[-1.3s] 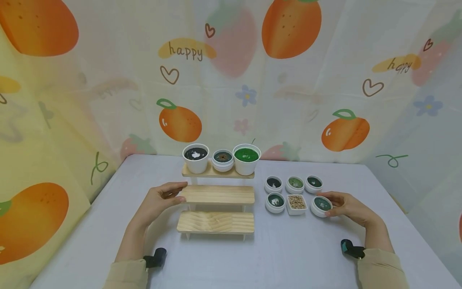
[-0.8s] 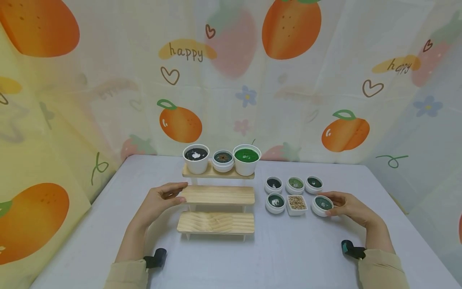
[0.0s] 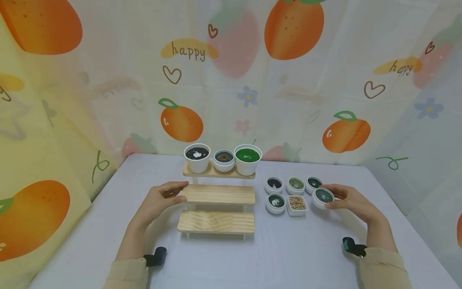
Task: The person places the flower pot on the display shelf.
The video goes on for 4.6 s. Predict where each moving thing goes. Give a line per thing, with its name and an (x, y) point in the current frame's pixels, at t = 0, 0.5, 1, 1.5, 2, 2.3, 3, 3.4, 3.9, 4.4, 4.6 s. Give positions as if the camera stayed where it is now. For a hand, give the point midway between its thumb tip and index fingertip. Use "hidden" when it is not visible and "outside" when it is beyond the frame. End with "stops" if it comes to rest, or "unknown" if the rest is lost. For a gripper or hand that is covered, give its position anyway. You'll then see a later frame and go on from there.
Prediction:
round white pot with teal filling: (323, 198) (314, 191) (299, 188) (284, 187) (270, 190) (260, 191) (236, 199) (222, 198) (207, 193) (199, 189) (197, 188)
right hand: (317, 195) (307, 188) (292, 186) (278, 186) (264, 189) (255, 190) (230, 197) (216, 196) (202, 191) (192, 188) (190, 188)

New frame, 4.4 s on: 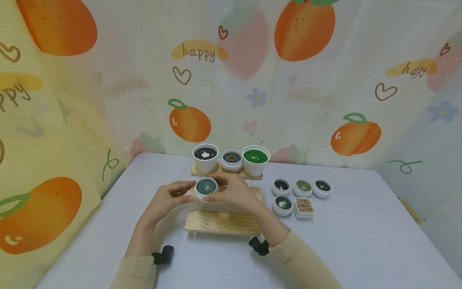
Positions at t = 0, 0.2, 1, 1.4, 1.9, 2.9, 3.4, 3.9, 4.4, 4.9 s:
right hand: (200, 187) (198, 187) (195, 188) (197, 187) (199, 187) (244, 191) (267, 187) (285, 188) (296, 191) (299, 198)

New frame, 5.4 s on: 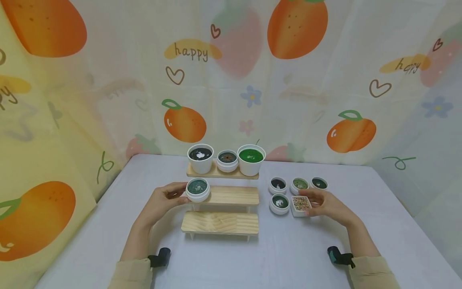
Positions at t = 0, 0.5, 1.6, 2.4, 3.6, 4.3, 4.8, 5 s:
square white pot with pebbles: (301, 206) (301, 206) (303, 199) (291, 190) (262, 191) (241, 190) (233, 188) (230, 188)
right hand: (296, 202) (297, 204) (299, 197) (287, 189) (258, 190) (239, 188) (230, 186) (228, 187)

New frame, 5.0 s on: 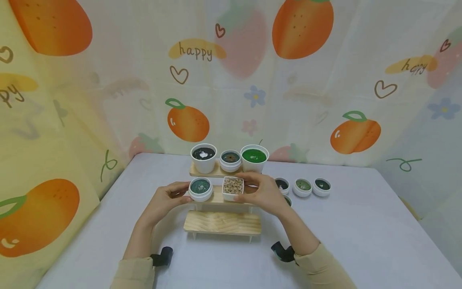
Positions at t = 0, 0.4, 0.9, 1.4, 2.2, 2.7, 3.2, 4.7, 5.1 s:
right hand: (230, 187) (227, 187) (226, 186) (228, 187) (252, 186) (268, 187) (276, 191) (278, 201) (278, 202)

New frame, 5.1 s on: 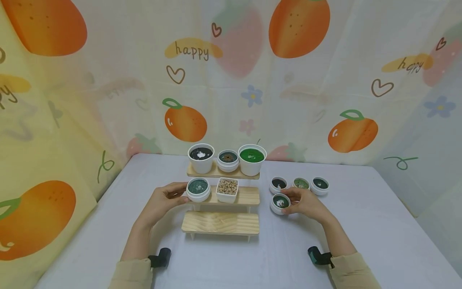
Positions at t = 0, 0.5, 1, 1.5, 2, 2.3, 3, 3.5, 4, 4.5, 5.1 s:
round white pot with white-splotched green filling: (280, 204) (279, 204) (277, 201) (279, 192) (274, 190) (266, 190) (253, 191) stops
right hand: (276, 201) (275, 201) (273, 199) (275, 192) (269, 189) (262, 190) (249, 189) (247, 190) (247, 190) (254, 189) (270, 186)

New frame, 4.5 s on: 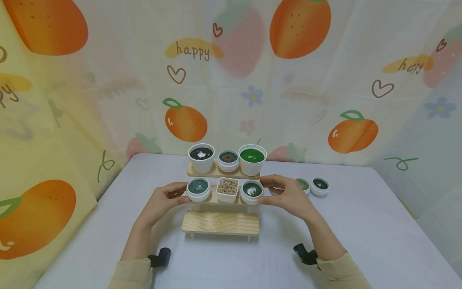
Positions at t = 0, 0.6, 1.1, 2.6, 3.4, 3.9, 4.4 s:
right hand: (254, 189) (271, 186) (284, 181) (318, 179) (316, 183) stops

